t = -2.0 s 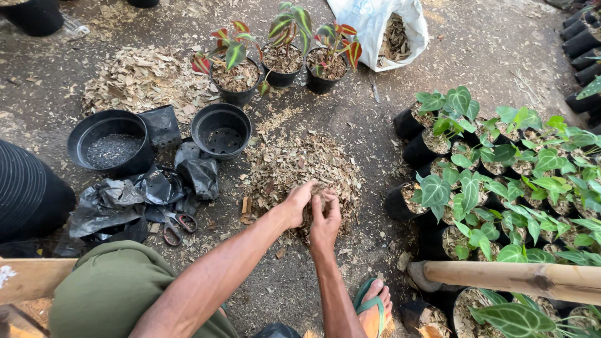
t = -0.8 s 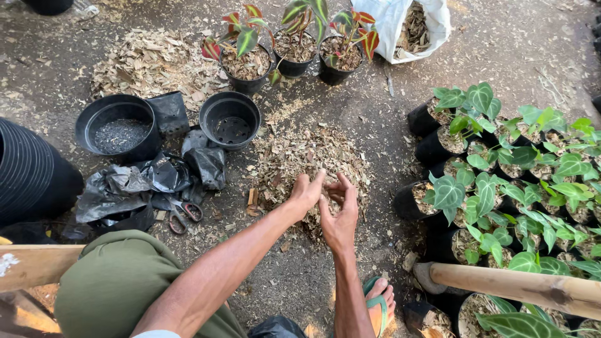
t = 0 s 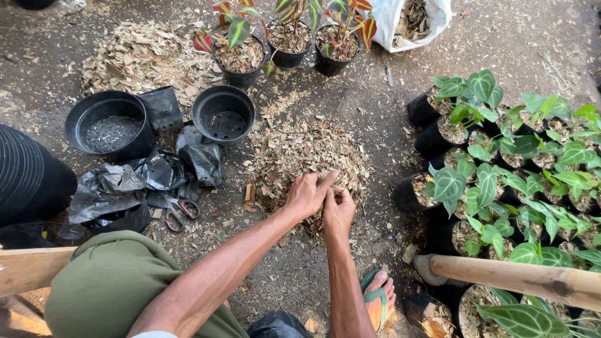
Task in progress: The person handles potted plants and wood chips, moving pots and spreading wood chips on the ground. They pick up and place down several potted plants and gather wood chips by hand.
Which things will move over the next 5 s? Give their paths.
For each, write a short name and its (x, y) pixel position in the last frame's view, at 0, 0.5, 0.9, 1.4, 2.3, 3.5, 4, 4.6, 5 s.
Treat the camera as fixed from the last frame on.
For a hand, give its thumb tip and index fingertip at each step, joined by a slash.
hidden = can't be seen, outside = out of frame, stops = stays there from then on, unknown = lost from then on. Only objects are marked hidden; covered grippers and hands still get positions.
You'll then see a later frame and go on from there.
pile of brown wood chips and dry leaf mix: (310, 167) (311, 174) (322, 171) (323, 175) (325, 167) (322, 175) (320, 174) (316, 169) (318, 166)
left hand: (339, 168)/(331, 182) (329, 157)/(324, 147) (317, 162)/(307, 138) (316, 147)/(305, 136) (316, 138)/(303, 133) (314, 137)/(301, 127) (303, 135)/(291, 125) (287, 135)/(277, 123) (286, 136)/(277, 121)
right hand: (330, 188)/(326, 189) (328, 189)/(340, 181) (276, 212)/(307, 167) (314, 191)/(319, 164) (265, 183)/(271, 166) (304, 198)/(326, 156) (328, 144)/(355, 128) (317, 151)/(335, 133) (306, 158)/(299, 130)

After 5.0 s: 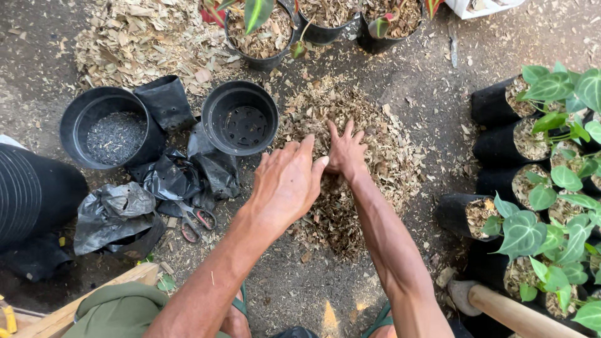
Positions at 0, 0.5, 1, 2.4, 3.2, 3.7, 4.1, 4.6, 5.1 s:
left hand: (318, 160)/(306, 135) (323, 160)/(307, 131) (339, 162)/(319, 133) (334, 172)/(317, 147) (343, 176)/(324, 149) (341, 176)/(324, 149) stops
right hand: (335, 154)/(330, 119) (370, 151)/(367, 152) (428, 134)/(399, 137) (386, 147)/(425, 143) (427, 158)/(412, 154) (314, 231)/(360, 197) (367, 197)/(378, 181) (439, 182)/(417, 164) (355, 192)/(372, 178)

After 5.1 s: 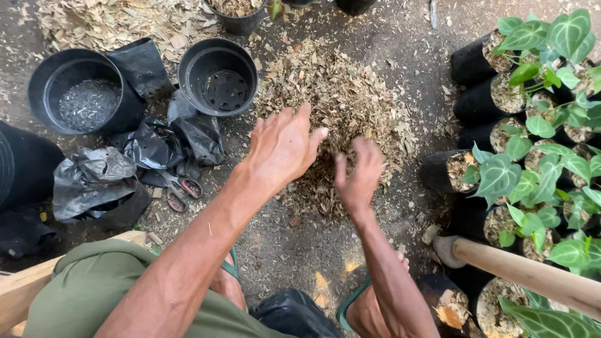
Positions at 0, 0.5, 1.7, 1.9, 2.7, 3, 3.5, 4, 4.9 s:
pile of brown wood chips and dry leaf mix: (331, 127) (332, 124) (333, 117) (333, 111) (337, 112) (349, 119) (343, 122) (344, 128) (344, 124)
left hand: (320, 131)/(302, 108) (316, 131)/(299, 104) (307, 120)/(291, 94) (291, 105)/(274, 81) (289, 96)/(262, 49) (290, 111)/(270, 85) (297, 108)/(278, 85) (307, 120)/(289, 96) (310, 134)/(291, 105)
right hand: (340, 153)/(355, 137) (306, 209)/(307, 188) (356, 129)/(384, 116) (326, 149)/(340, 134) (285, 96)/(273, 82) (284, 97)/(296, 71) (304, 75)/(324, 52) (349, 108)/(353, 88) (311, 166)/(338, 126)

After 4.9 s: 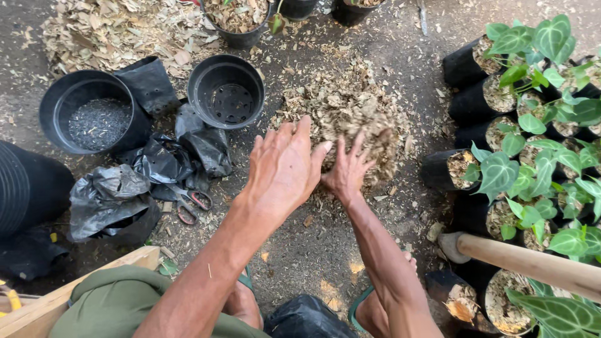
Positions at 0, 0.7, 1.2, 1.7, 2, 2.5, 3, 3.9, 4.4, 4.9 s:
pile of brown wood chips and dry leaf mix: (346, 130) (348, 137) (346, 136) (348, 133) (347, 128) (347, 134) (346, 129) (346, 136) (350, 135) (353, 107)
left hand: (321, 143)/(300, 115) (321, 145)/(300, 117) (319, 142)/(298, 115) (320, 146)/(299, 120) (315, 147)/(296, 124) (319, 147)/(301, 123) (324, 146)/(303, 122) (348, 125)/(333, 86) (329, 110)/(323, 122) (351, 162)/(346, 163)
right hand: (316, 172)/(340, 132) (389, 105)/(424, 97) (357, 131)/(367, 128) (392, 124)/(394, 123) (334, 181)/(381, 156) (388, 134)/(379, 131) (382, 128)/(380, 123) (373, 96)/(384, 114) (343, 96)/(351, 76) (366, 116)/(364, 108)

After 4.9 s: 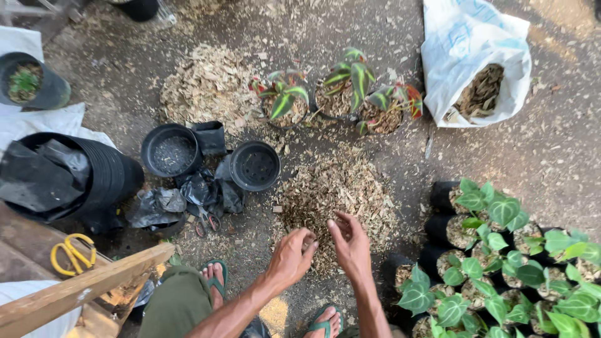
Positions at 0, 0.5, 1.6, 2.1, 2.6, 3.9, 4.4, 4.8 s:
left hand: (314, 245)/(312, 243) (330, 229)/(325, 223) (225, 138)/(237, 133) (327, 13)/(331, 18) outside outside outside outside
right hand: (330, 222)/(337, 212) (334, 219)/(348, 204) (246, 106)/(281, 79) (345, 16)/(381, 3) outside outside outside outside

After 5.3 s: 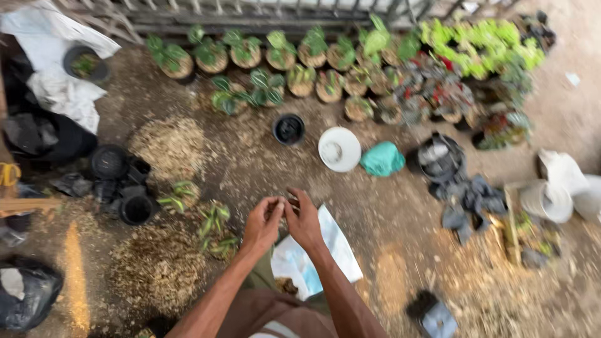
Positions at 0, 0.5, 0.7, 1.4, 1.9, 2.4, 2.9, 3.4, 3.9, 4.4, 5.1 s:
stacked black pots with a crumpled plastic bag inside: (288, 130) (288, 130) (288, 130) (293, 131) (262, 138) (194, 121) stops
potted plant with striped green and red leaves: (180, 197) (180, 197) (180, 197) (180, 197) (180, 197) (180, 197) (180, 197) (180, 197) (186, 195) (187, 193) (261, 134)
left hand: (283, 201)/(285, 197) (268, 150)/(268, 151) (268, 147)/(267, 149) (282, 135)/(274, 132) (250, 147)/(248, 151) (199, 132)/(192, 141) (220, 144)/(219, 144) (220, 145)/(218, 146) (199, 149)/(198, 146) (205, 144)/(201, 141) (257, 128)/(259, 126)
right hand: (286, 198)/(291, 185) (270, 148)/(271, 138) (270, 142)/(269, 134) (275, 129)/(279, 129) (251, 140)/(253, 137) (244, 148)/(243, 147) (237, 155)/(236, 154) (236, 156)/(235, 157) (198, 184)/(198, 180) (195, 189)/(192, 181) (275, 138)/(271, 131)

